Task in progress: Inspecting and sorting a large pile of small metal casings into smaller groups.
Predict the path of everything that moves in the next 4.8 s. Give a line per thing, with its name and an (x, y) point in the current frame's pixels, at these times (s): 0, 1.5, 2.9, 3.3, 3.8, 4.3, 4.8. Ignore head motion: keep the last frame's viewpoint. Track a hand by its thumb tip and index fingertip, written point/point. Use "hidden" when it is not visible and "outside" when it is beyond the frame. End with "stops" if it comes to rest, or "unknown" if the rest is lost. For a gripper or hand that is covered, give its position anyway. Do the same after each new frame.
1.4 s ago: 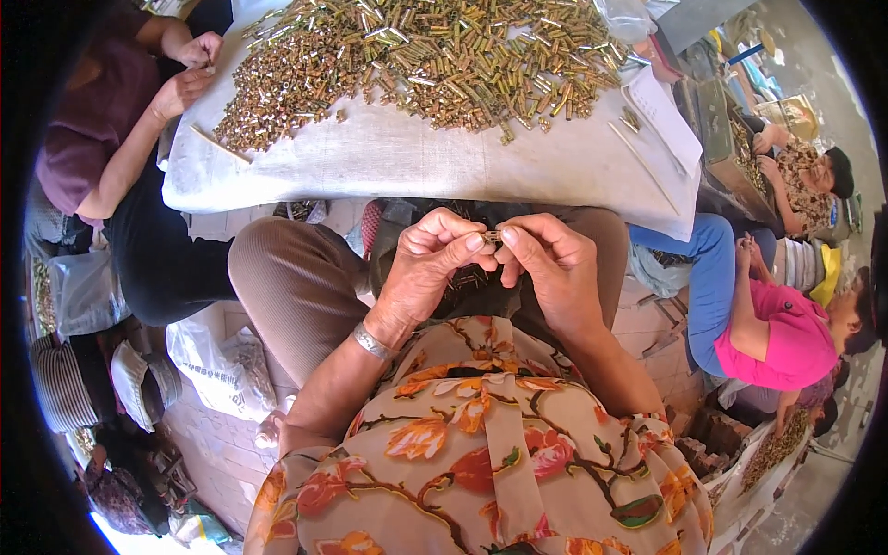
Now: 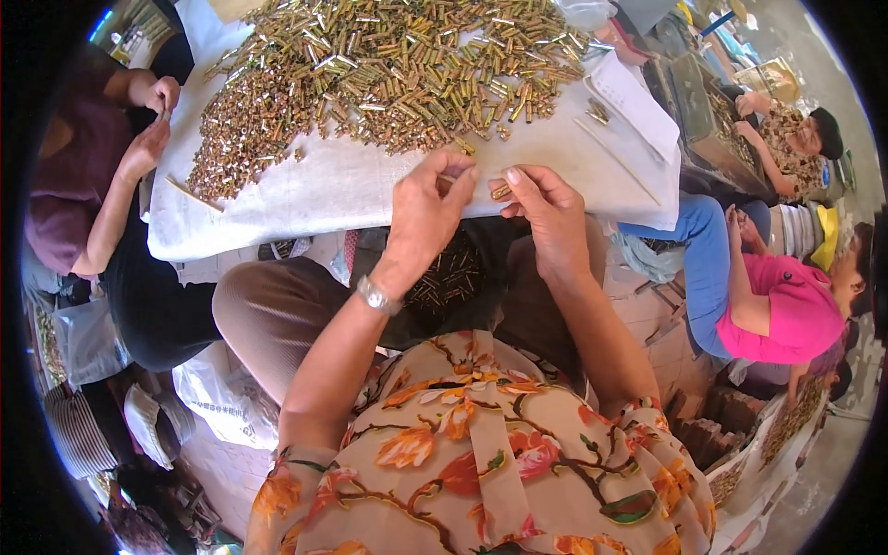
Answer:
brass metal casing: (501, 191) (468, 213) (448, 299) (446, 309) (435, 282) (418, 282) (467, 279)
left hand: (477, 185)/(465, 172) (418, 229)/(424, 213) (426, 306)/(437, 294) (421, 310)/(432, 304) (403, 287)/(417, 270) (390, 273)/(405, 262) (457, 297)/(460, 282)
right hand: (516, 173)/(506, 175) (484, 223)/(477, 208) (470, 297)/(452, 293) (463, 298)/(448, 303) (465, 275)/(440, 279) (490, 246)/(460, 233) (473, 243)/(448, 229)

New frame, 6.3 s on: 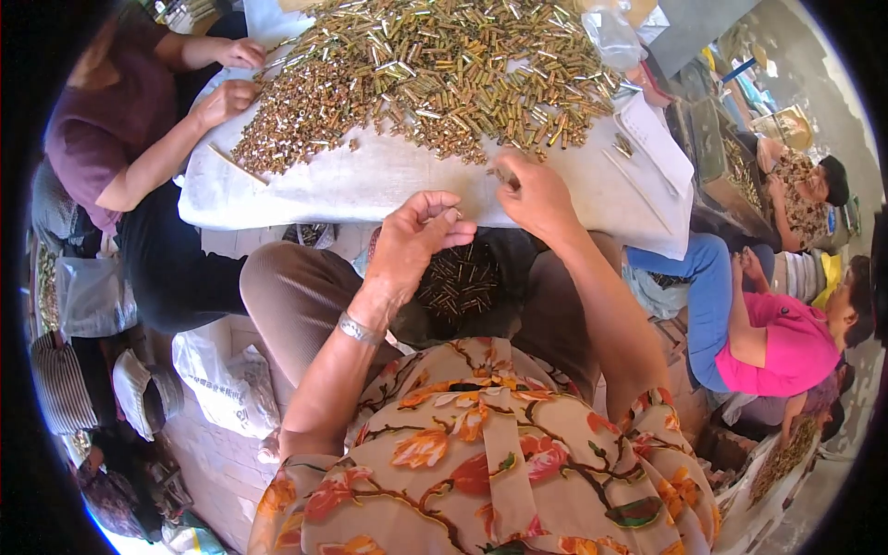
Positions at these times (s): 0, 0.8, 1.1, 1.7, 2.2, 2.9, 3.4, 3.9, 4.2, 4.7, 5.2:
brass metal casing: (509, 180) (486, 258) (484, 260) (484, 280) (484, 262) hidden hidden hidden hidden hidden hidden
brass metal casing: hidden hidden hidden hidden hidden (515, 153) (530, 196) (534, 200) (523, 211) (503, 241) (500, 252)
left hand: (451, 209)/(459, 202) (459, 263)/(467, 251) (462, 266)/(469, 251) (463, 278)/(470, 275) (457, 247)/(476, 241) (484, 170)/(484, 162) (488, 171)/(483, 161) (490, 181)/(493, 164) (485, 220)/(488, 209) (478, 251)/(472, 225) (477, 263)/(477, 243)
right hand: (505, 191)/(510, 171) (503, 264)/(503, 252) (502, 263)/(502, 251) (502, 280)/(487, 272) (508, 257)/(491, 257) (526, 161)/(531, 153) (529, 200)/(528, 182) (539, 201)/(538, 191) (534, 213)/(535, 198) (517, 248)/(519, 232) (518, 257)/(515, 242)

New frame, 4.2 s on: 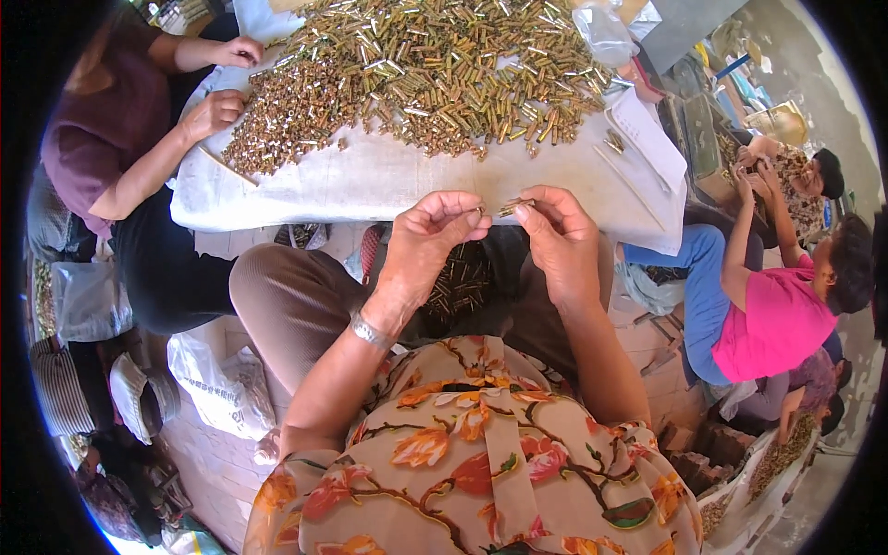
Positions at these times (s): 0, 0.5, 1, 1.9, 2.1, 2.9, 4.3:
brass metal casing: (513, 208) (492, 239) (490, 249) (499, 246) (507, 242) hidden hidden
brass metal casing: hidden hidden hidden hidden hidden (529, 136) (485, 243)
left hand: (475, 217)/(478, 207) (467, 249)/(462, 223) (466, 261)/(466, 241) (482, 246)/(489, 242) (493, 236)/(497, 236) (472, 176)/(472, 161) (465, 248)/(472, 233)
right hand: (524, 210)/(525, 195) (506, 245)/(509, 229) (508, 255)/(504, 239) (521, 241)/(511, 238) (527, 230)/(515, 230) (517, 135)/(526, 129) (505, 249)/(502, 233)

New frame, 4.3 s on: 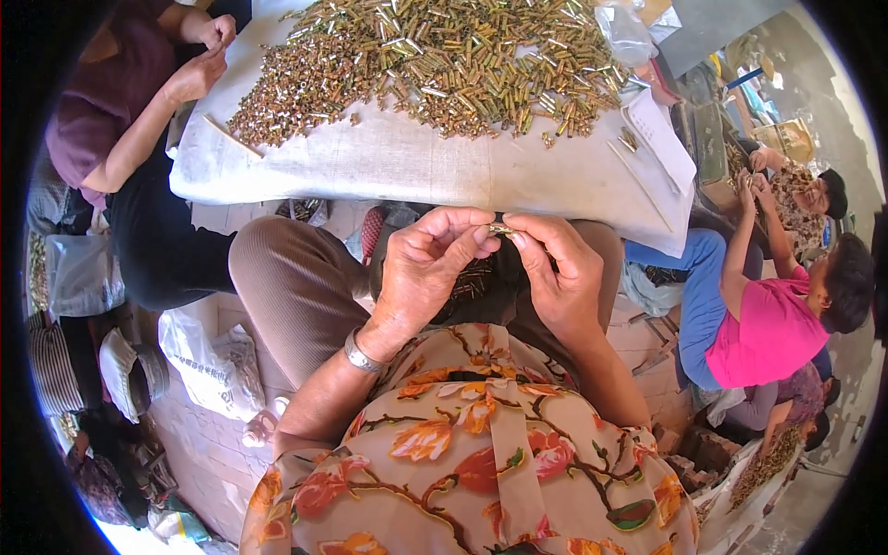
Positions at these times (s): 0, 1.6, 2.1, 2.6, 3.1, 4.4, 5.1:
brass metal casing: hidden (548, 138) (508, 212) (493, 233) (495, 239) hidden hidden
brass metal casing: hidden hidden hidden hidden hidden (549, 140) (505, 221)
left hand: (480, 233)/(487, 218) (497, 153)/(502, 141) (472, 208)/(480, 200) (468, 233)/(478, 222) (469, 238)/(479, 229) (504, 146)/(498, 138) (459, 219)/(467, 211)
right hand: (521, 236)/(519, 220) (554, 143)/(555, 148) (528, 219)/(513, 213) (514, 239)/(512, 223) (517, 242)/(507, 230) (540, 139)/(540, 147) (527, 224)/(512, 217)

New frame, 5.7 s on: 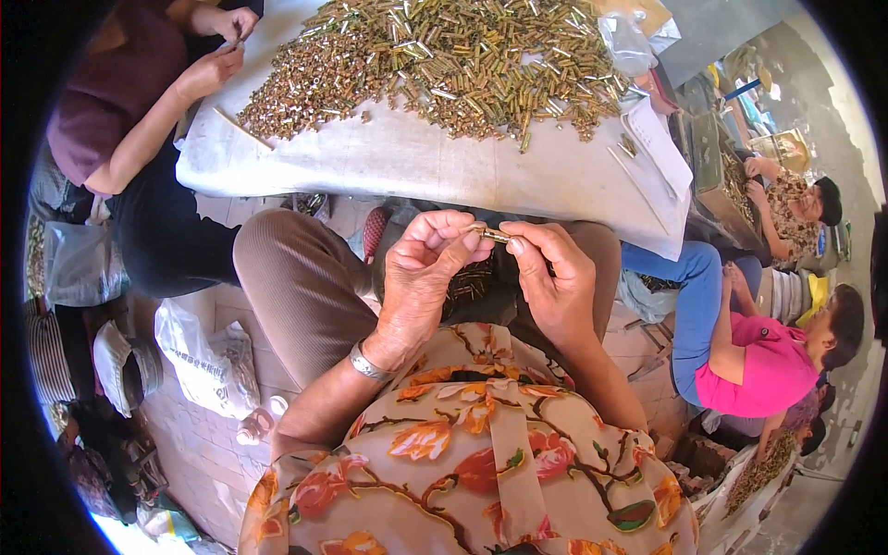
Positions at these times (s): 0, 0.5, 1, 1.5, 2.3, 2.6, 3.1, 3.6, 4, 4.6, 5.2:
brass metal casing: (495, 236) (493, 237) (499, 250) (486, 246) (468, 227) (445, 215) hidden hidden hidden hidden hidden
brass metal casing: hidden hidden hidden hidden hidden hidden (530, 146) (549, 184) (515, 217) (498, 233) (496, 236)
left hand: (470, 236)/(470, 220) (474, 241)/(470, 221) (474, 251)/(480, 229) (465, 252)/(473, 241) (439, 234)/(452, 225) (449, 233)/(448, 220) (502, 144)/(502, 139) (494, 164)/(499, 155) (472, 219)/(479, 205) (474, 239)/(466, 215) (477, 240)/(469, 216)
right hand: (517, 245)/(512, 227) (516, 248)/(513, 227) (524, 245)/(514, 236) (510, 236)/(492, 238) (555, 194)/(499, 195) (542, 195)/(491, 197) (529, 148)/(536, 140) (558, 181)/(555, 172) (524, 224)/(523, 207) (515, 244)/(512, 227) (511, 250)/(513, 237)

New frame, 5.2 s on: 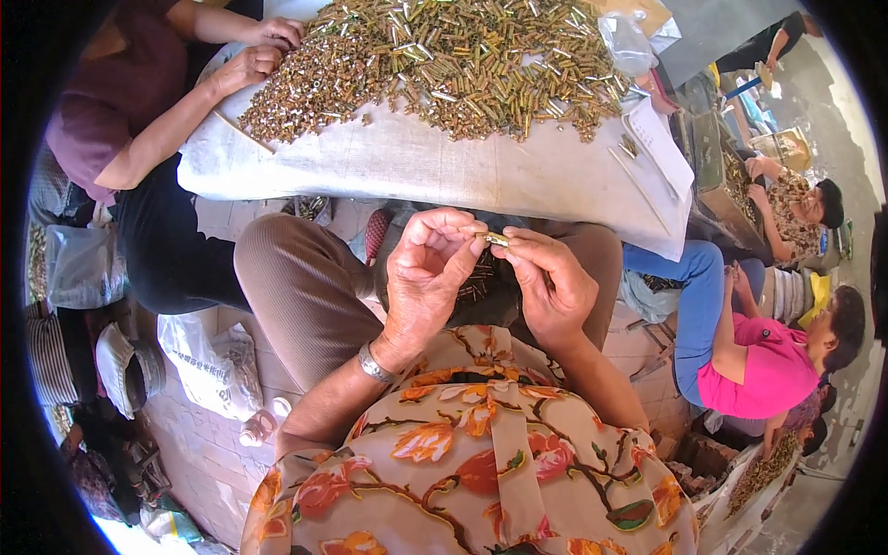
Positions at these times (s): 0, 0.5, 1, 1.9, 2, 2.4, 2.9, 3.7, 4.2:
brass metal casing: (497, 240) (499, 248) (498, 283) hidden hidden hidden hidden hidden hidden
brass metal casing: hidden hidden hidden (525, 133) (523, 132) (533, 151) (518, 201) (506, 202) (492, 221)
small metal plug: hidden hidden hidden hidden hidden hidden hidden (464, 187) (475, 218)
left hand: (478, 243)/(469, 220) (481, 253)/(474, 231) (485, 290)/(497, 271) (456, 144)/(456, 132) (449, 149)/(449, 140) (430, 144)/(431, 134) (438, 148)/(447, 138) (457, 192)/(461, 184) (473, 227)/(470, 205)
right hand: (511, 253)/(514, 241) (509, 262)/(518, 253) (522, 270)/(512, 267) (521, 131)/(529, 132) (514, 133)/(523, 130) (541, 157)/(533, 146) (529, 197)/(521, 191) (523, 206)/(513, 195) (512, 230)/(504, 215)

